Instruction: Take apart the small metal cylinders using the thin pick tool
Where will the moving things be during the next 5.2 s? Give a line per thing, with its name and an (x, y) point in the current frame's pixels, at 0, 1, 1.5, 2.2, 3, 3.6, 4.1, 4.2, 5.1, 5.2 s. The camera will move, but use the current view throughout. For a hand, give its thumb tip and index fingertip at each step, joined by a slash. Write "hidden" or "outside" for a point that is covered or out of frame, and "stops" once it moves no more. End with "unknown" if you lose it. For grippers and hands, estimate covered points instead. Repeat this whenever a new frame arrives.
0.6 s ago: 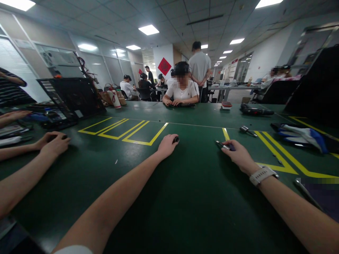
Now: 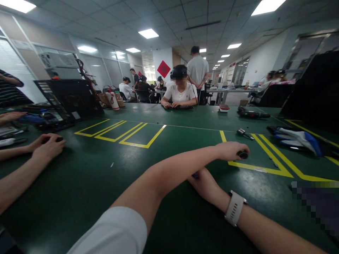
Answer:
thin pick tool with purple handle: (196, 175) (196, 166) (198, 180) (214, 176) (220, 172) (212, 178) (215, 190) (214, 190) (215, 185) (214, 185)
dark metal cylinder with stem: (242, 155) (236, 161) stops
dark metal cylinder with silver rim: hidden (181, 165) (175, 147) (183, 160) (192, 171) (188, 166) stops
left hand: (240, 159)/(248, 154) (184, 173)/(189, 163) (180, 153)/(180, 143) (187, 168)/(188, 153) (194, 180)/(195, 162) (192, 174)/(192, 158) (189, 174)/(191, 160) (189, 174)/(191, 160) stops
right hand: (186, 174)/(181, 166) (193, 169)/(188, 165) (193, 185)/(185, 173) (204, 168)/(202, 178) (209, 163)/(208, 173) (199, 172)/(201, 185) (206, 186)/(198, 186) (205, 187)/(196, 187) (202, 176)/(203, 192) (201, 176)/(202, 193)

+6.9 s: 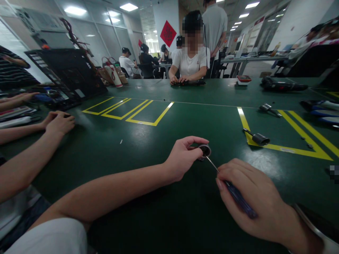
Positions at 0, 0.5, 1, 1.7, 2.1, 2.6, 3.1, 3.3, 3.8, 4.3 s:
thin pick tool with purple handle: (231, 188) (230, 189) (233, 188) (236, 164) (237, 169) (236, 178) (229, 181) (228, 181) (222, 187) (222, 186)
dark metal cylinder with silver rim: (204, 150) (203, 152) (202, 151) (199, 147) (199, 145) (201, 146) (202, 149) stops
left hand: (206, 153)/(210, 144) (206, 153)/(210, 144) (205, 151)/(209, 144) (202, 146)/(205, 141) (201, 149)/(204, 139) (205, 150)/(205, 139) (206, 150)/(207, 142) stops
right hand: (223, 186)/(219, 190) (221, 185)/(220, 193) (225, 184)/(221, 190) (223, 158)/(225, 165) (223, 165)/(226, 175) (228, 176)/(222, 176) (223, 180)/(216, 181) (223, 181)/(216, 183) (220, 185)/(212, 187) (218, 184)/(211, 186)

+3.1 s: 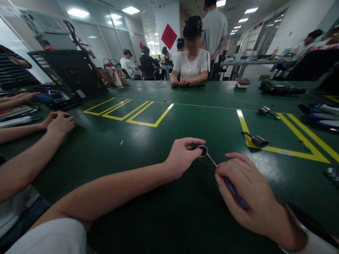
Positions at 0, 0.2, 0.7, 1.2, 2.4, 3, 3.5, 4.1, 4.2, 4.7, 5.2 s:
thin pick tool with purple handle: (227, 182) (227, 182) (221, 188) (220, 187) (232, 165) (232, 172) (235, 173) (231, 178) (229, 179) (235, 159) (235, 143)
dark metal cylinder with silver rim: (201, 150) (202, 150) (202, 151) (202, 152) (197, 143) (200, 145) (203, 147) (201, 150) (201, 150) (185, 133) (184, 126)
left hand: (205, 151)/(207, 143) (206, 151)/(208, 143) (207, 153)/(209, 143) (206, 153)/(208, 143) (201, 149)/(200, 135) (201, 148)/(200, 139) (204, 150)/(205, 142) (203, 148)/(208, 144) (203, 148)/(208, 144) (186, 138)/(189, 127) (187, 131)/(187, 124)
right hand: (222, 181)/(215, 182) (221, 182)/(215, 183) (218, 186)/(211, 188) (217, 185)/(210, 187) (219, 159)/(220, 165) (220, 169)/(221, 178) (224, 170)/(219, 171) (222, 177)/(214, 174) (221, 177)/(214, 176) (222, 154)/(221, 158) (225, 139)/(226, 143)

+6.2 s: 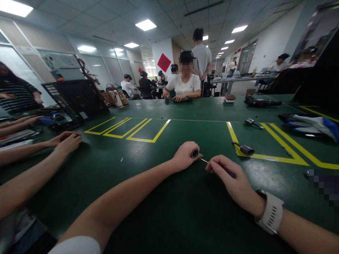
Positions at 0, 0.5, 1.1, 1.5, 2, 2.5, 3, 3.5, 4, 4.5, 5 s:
thin pick tool with purple handle: (218, 167) (216, 164) (216, 165) (216, 165) (216, 164) (216, 164) (217, 164) (214, 163) (215, 159) (216, 161) (217, 163)
right hand: (211, 163)/(208, 169) (210, 161)/(205, 165) (210, 161)/(205, 164) (210, 161)/(204, 165) (210, 161)/(204, 164) (211, 160)/(204, 164) (211, 159)/(205, 164) (212, 157)/(206, 163) (215, 154)/(211, 159) (217, 154)/(213, 162) (219, 153)/(216, 164)

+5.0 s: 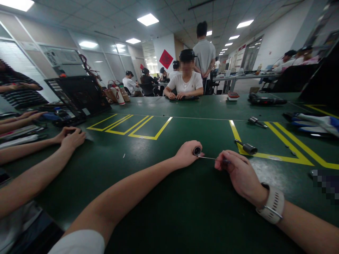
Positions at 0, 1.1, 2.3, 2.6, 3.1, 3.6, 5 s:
thin pick tool with purple handle: (220, 160) (233, 164) (220, 159) stops
dark metal cylinder with silver rim: (197, 150) (200, 158) (198, 154) (198, 153) (196, 151) (195, 150) (197, 153)
left hand: (204, 156)/(200, 153) (210, 166)/(205, 161) (199, 156)/(201, 157) (199, 153)/(199, 155) (202, 153)/(199, 153) (198, 151)/(198, 153) (197, 152)/(199, 155)
right hand: (222, 151)/(219, 161) (227, 150)/(233, 167) (216, 153)/(214, 159) (212, 156)/(210, 160) (214, 154)/(210, 158) (213, 156)/(210, 159) (211, 155)/(209, 160)

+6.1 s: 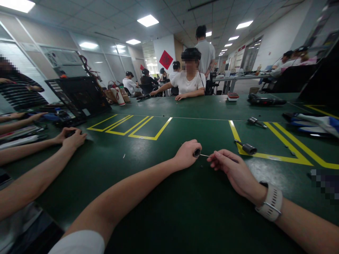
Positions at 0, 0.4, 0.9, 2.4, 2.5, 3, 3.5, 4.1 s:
left hand: (198, 153)/(199, 155) (197, 152)/(198, 154) (201, 152)/(197, 145) (200, 155)/(200, 154) stops
right hand: (215, 152)/(212, 159) (219, 150)/(217, 158) (224, 150)/(223, 158) (216, 153)/(212, 160) (217, 152)/(213, 157) (215, 154)/(212, 160) (214, 154)/(211, 160) (217, 152)/(214, 158)

